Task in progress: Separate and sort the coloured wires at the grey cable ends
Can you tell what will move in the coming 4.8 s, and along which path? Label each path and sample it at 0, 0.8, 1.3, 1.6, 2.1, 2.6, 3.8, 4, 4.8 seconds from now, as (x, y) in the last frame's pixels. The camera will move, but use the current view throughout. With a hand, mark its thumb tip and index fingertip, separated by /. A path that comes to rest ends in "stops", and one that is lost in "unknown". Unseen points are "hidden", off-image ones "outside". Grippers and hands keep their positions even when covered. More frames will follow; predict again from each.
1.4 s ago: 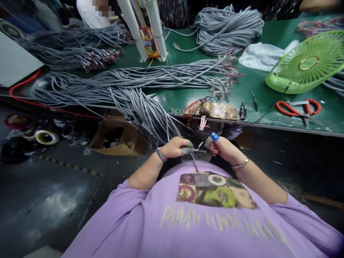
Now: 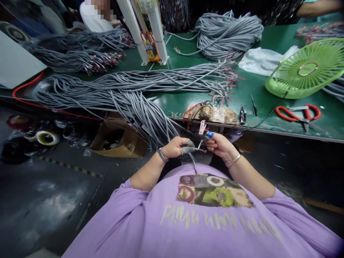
grey cable with coloured wire ends: (193, 149) (194, 136) (195, 138) (195, 140) (193, 153) hidden hidden hidden hidden
bunch of grey cables with coloured wire ends: hidden hidden hidden hidden hidden (178, 149) (206, 141) (199, 143) (190, 143)
left hand: (194, 150)/(194, 150) (197, 137)/(196, 136) (200, 140)/(197, 139) (199, 141)/(197, 141) (195, 151)/(194, 152) (182, 149)/(182, 148) (208, 141)/(206, 138) (199, 148)/(196, 151) (187, 149)/(188, 149)
right hand: (206, 135)/(210, 140) (208, 118)/(201, 129) (208, 116)/(202, 126) (211, 118)/(201, 130) (213, 124)/(207, 133) (226, 123)/(224, 129) (232, 111)/(230, 112) (232, 111)/(230, 112) (207, 144)/(206, 138)

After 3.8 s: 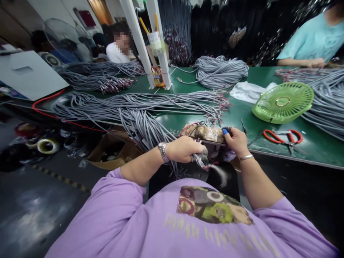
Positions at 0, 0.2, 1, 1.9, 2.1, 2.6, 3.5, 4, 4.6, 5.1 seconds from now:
bunch of grey cables with coloured wire ends: (199, 158) (194, 159) (185, 159) (188, 167) (190, 165) (186, 156) (187, 157) (186, 157) (177, 153) (180, 160)
left hand: (200, 157)/(199, 155) (193, 164)/(191, 167) (183, 164)/(184, 165) (190, 170)/(187, 173) (191, 167)/(191, 167) (185, 158)/(187, 155) (183, 158)/(186, 154) (182, 158)/(185, 154) (179, 153)/(180, 150) (183, 161)/(184, 157)
right hand: (224, 131)/(223, 133) (224, 132)/(223, 132) (199, 160)/(199, 155) (197, 164)/(198, 166) (199, 160)/(199, 162) (198, 163)/(195, 158) (191, 169)/(190, 165) (190, 163)/(190, 162) (186, 179)/(190, 181) (188, 165)/(189, 163)

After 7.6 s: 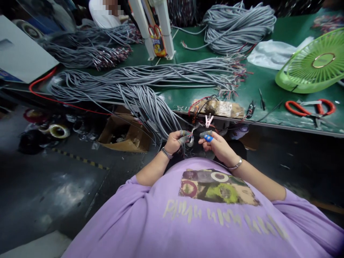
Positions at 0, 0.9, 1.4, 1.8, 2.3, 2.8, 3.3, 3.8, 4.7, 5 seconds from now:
bunch of grey cables with coloured wire ends: (188, 137) (183, 132) (187, 141) (183, 140) (184, 140) (191, 147) (193, 141) (192, 145) (187, 146) (190, 147)
left hand: (190, 138)/(191, 135) (186, 134)/(185, 132) (189, 141)/(190, 139) (184, 141)/(184, 143) (187, 143)/(187, 143) (191, 149)/(193, 147) (194, 142)/(193, 141) (196, 146)/(193, 145) (189, 144)/(190, 144) (190, 148)/(191, 148)
right hand: (203, 137)/(203, 137) (206, 142)/(204, 138) (193, 143)/(194, 145) (206, 135)/(205, 133) (196, 143)/(188, 133) (196, 142)/(205, 147) (219, 127)/(216, 138) (196, 145)/(204, 146) (198, 146)/(192, 142) (208, 131)/(212, 138)

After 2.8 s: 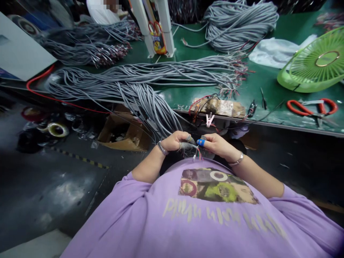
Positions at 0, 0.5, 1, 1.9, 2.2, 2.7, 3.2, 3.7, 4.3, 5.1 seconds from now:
bunch of grey cables with coloured wire ends: (192, 146) (194, 141) (193, 144) (188, 145) (191, 146) (198, 125) (201, 130) (200, 139) (196, 142) (195, 137)
left hand: (192, 148)/(194, 146) (194, 142)/(194, 140) (196, 146)/(194, 144) (190, 144)/(191, 144) (191, 148)/(192, 147) (201, 126)/(199, 124) (206, 131)/(203, 129) (203, 140)/(202, 139) (196, 144)/(196, 138) (195, 137)/(192, 141)
right hand: (197, 141)/(206, 147) (220, 126)/(217, 138) (197, 144)/(205, 146) (199, 145)/(192, 141) (209, 131)/(213, 138) (216, 113)/(208, 127) (213, 110)/(209, 121) (218, 114)/(209, 125) (221, 129)/(220, 133) (211, 136)/(212, 130)

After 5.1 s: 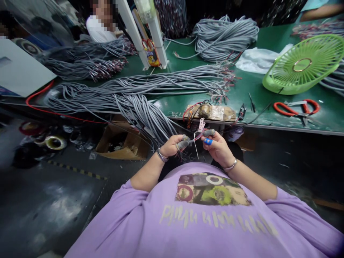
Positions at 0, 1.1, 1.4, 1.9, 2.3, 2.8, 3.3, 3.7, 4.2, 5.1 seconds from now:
bunch of grey cables with coloured wire ends: (189, 142) (188, 145) (187, 146) (192, 150) (192, 132) (195, 135) (196, 138) (196, 141) (197, 143) (194, 144)
left hand: (189, 142)/(187, 147) (188, 144)/(186, 148) (186, 147)/(186, 150) (191, 151)/(190, 153) (192, 134)/(194, 134) (197, 136)/(194, 139) (200, 140)/(195, 142) (200, 142)/(194, 145) (201, 143)/(195, 145) (196, 145)/(192, 147)
right hand: (205, 140)/(205, 134) (204, 153)/(198, 150) (200, 149)/(193, 139) (206, 133)/(207, 131) (200, 124)/(200, 132) (207, 115)/(202, 127) (205, 115)/(203, 125) (205, 114)/(202, 126) (206, 115)/(203, 126) (210, 118)/(204, 130)

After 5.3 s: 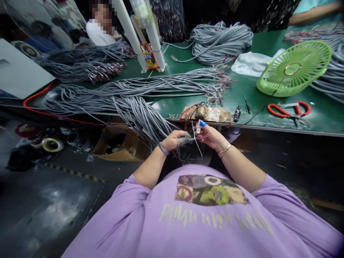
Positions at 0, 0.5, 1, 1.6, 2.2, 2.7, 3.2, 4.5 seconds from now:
bunch of grey cables with coloured wire ends: (190, 140) (191, 136) (193, 137) (190, 148) (191, 142) (191, 144) (193, 147) (190, 139)
left hand: (191, 141)/(189, 143) (194, 136)/(191, 139) (195, 139)/(194, 141) (191, 150)/(189, 152) (192, 143)/(191, 145) (194, 145)/(192, 146) (195, 148)/(193, 150) (190, 139)/(189, 137)
right hand: (201, 118)/(198, 129) (199, 118)/(197, 127) (204, 117)/(200, 129) (208, 123)/(202, 132) (201, 119)/(197, 129) (201, 116)/(197, 126) (207, 118)/(198, 128) (201, 117)/(196, 126)

